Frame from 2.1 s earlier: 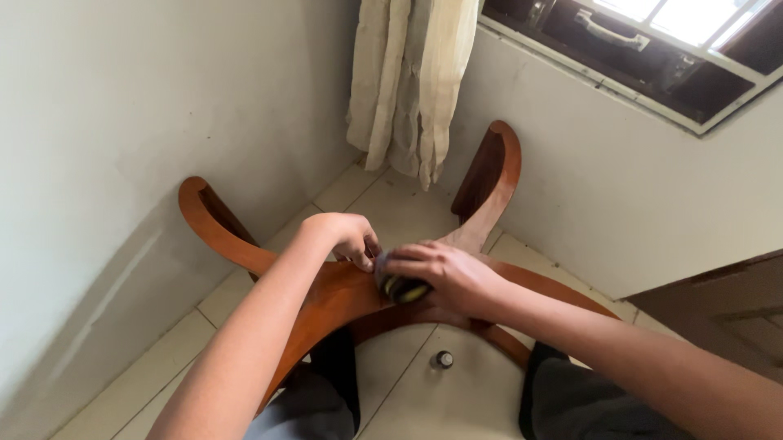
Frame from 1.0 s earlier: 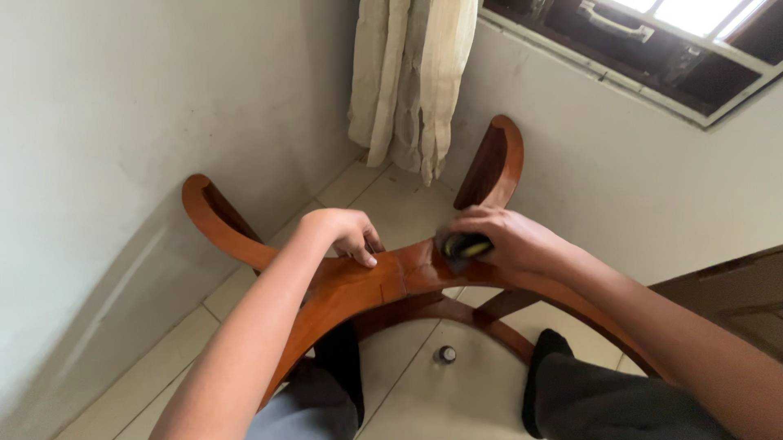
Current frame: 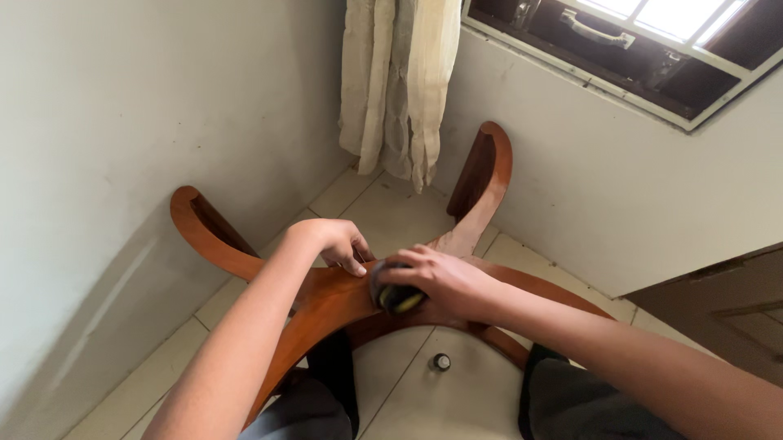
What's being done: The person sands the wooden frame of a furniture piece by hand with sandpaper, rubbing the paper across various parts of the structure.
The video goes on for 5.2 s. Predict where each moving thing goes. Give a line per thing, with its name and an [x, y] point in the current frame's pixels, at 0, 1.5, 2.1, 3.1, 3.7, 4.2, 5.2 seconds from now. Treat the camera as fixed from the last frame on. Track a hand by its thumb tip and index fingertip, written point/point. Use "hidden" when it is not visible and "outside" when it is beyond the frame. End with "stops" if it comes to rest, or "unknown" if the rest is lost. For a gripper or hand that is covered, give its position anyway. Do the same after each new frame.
black and yellow sanding block with sandpaper: [395, 290] [387, 297] [390, 265] [416, 315] [387, 291] [411, 248] [389, 283]
right hand: [420, 316]/[375, 278] [407, 319]/[370, 293] [419, 276]/[375, 251] [439, 321]/[396, 313] [412, 312]/[370, 292] [436, 261]/[395, 234] [415, 296]/[373, 276]

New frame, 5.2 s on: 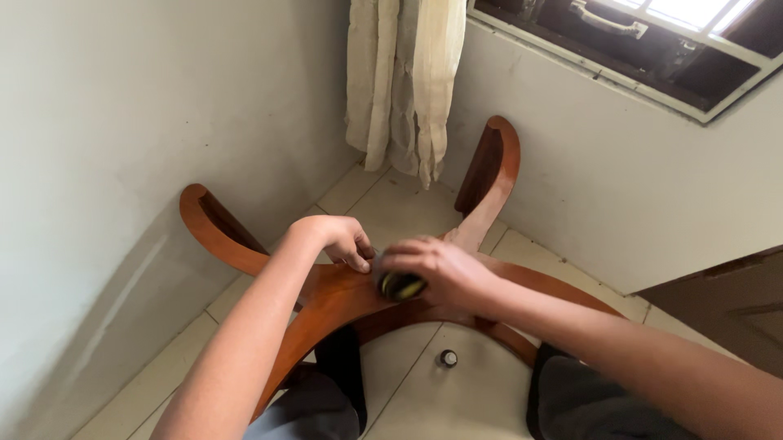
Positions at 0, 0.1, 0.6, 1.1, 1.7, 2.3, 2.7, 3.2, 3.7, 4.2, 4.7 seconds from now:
black and yellow sanding block with sandpaper: [396, 279] [411, 313] [420, 244] [458, 261] [451, 306] [393, 285] [441, 263] [418, 308] [397, 273] [476, 244] [457, 285]
left hand: [366, 271]/[373, 260] [368, 272]/[375, 259] [367, 271]/[373, 258] [371, 272]/[377, 258] [369, 273]/[374, 259] [366, 271]/[374, 260] [387, 301]/[371, 249] [384, 314]/[376, 245] [384, 310]/[377, 245] [404, 311]/[402, 248] [409, 310]/[394, 238]
right hand: [423, 292]/[381, 272] [437, 317]/[386, 309] [442, 256]/[405, 230] [470, 265]/[436, 256] [468, 310]/[432, 307] [425, 294]/[381, 273] [453, 287]/[424, 250] [440, 310]/[398, 298] [420, 293]/[387, 263] [488, 266]/[465, 230] [471, 305]/[442, 279]

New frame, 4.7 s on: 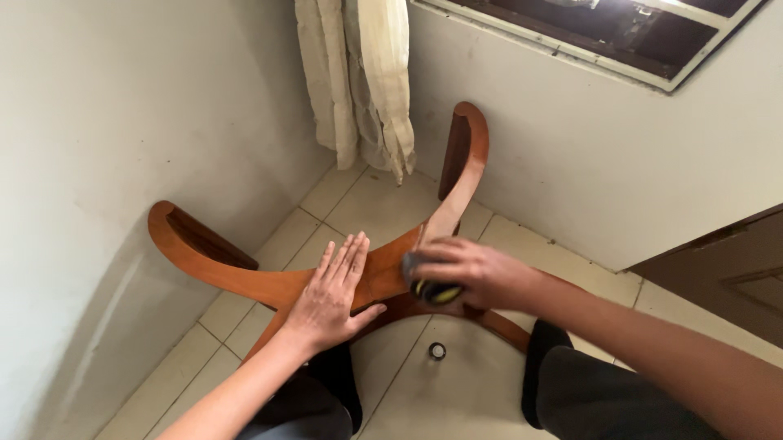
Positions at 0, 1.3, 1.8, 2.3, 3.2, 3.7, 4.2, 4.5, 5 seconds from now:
black and yellow sanding block with sandpaper: [429, 280] [375, 298] [402, 232] [421, 252] [403, 239] [426, 290] [402, 233] [367, 291] [433, 249]
left hand: [386, 309]/[362, 239] [376, 300]/[350, 240] [380, 311]/[340, 241] [378, 309]/[339, 242] [376, 310]/[338, 243] [376, 311]/[341, 242] stops
right hand: [446, 299]/[412, 276] [402, 309]/[356, 296] [408, 241]/[386, 215] [431, 270]/[402, 245] [424, 255]/[389, 229] [444, 311]/[407, 289] [414, 248]/[390, 218] [392, 305]/[351, 284] [443, 270]/[417, 240]

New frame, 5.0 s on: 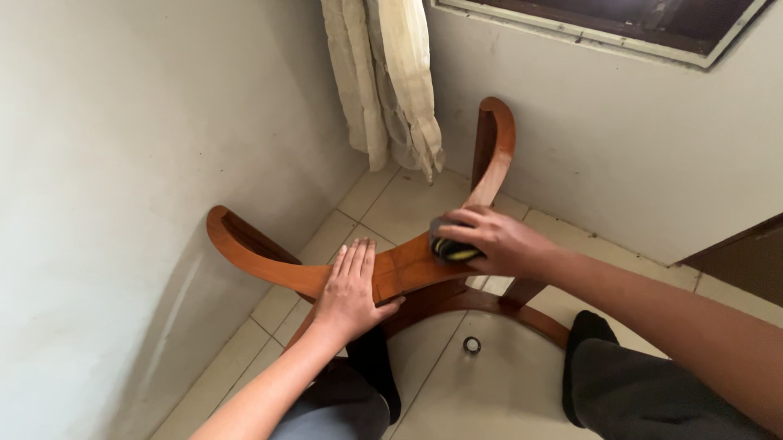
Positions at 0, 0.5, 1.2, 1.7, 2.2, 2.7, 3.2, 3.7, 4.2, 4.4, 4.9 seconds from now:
black and yellow sanding block with sandpaper: [454, 242] [397, 264] [418, 233] [452, 253] [391, 286] [434, 231] [430, 287] [415, 234] [454, 255] [443, 226] [431, 299]
right hand: [465, 263]/[438, 233] [415, 278]/[382, 250] [436, 248]/[410, 218] [459, 275]/[431, 245] [413, 296]/[377, 279] [451, 246]/[422, 220] [461, 305]/[417, 288] [433, 251]/[403, 222] [466, 273]/[431, 251] [456, 254]/[431, 216] [462, 301]/[417, 299]

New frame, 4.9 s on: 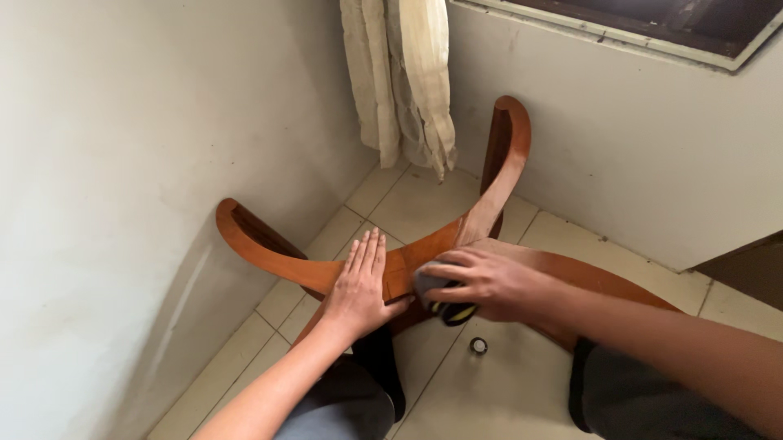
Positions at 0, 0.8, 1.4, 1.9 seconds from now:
black and yellow sanding block with sandpaper: [444, 297] [420, 303] [438, 225] [463, 268]
right hand: [474, 300]/[430, 297] [448, 306]/[408, 303] [453, 241]/[433, 211] [476, 286]/[445, 261]

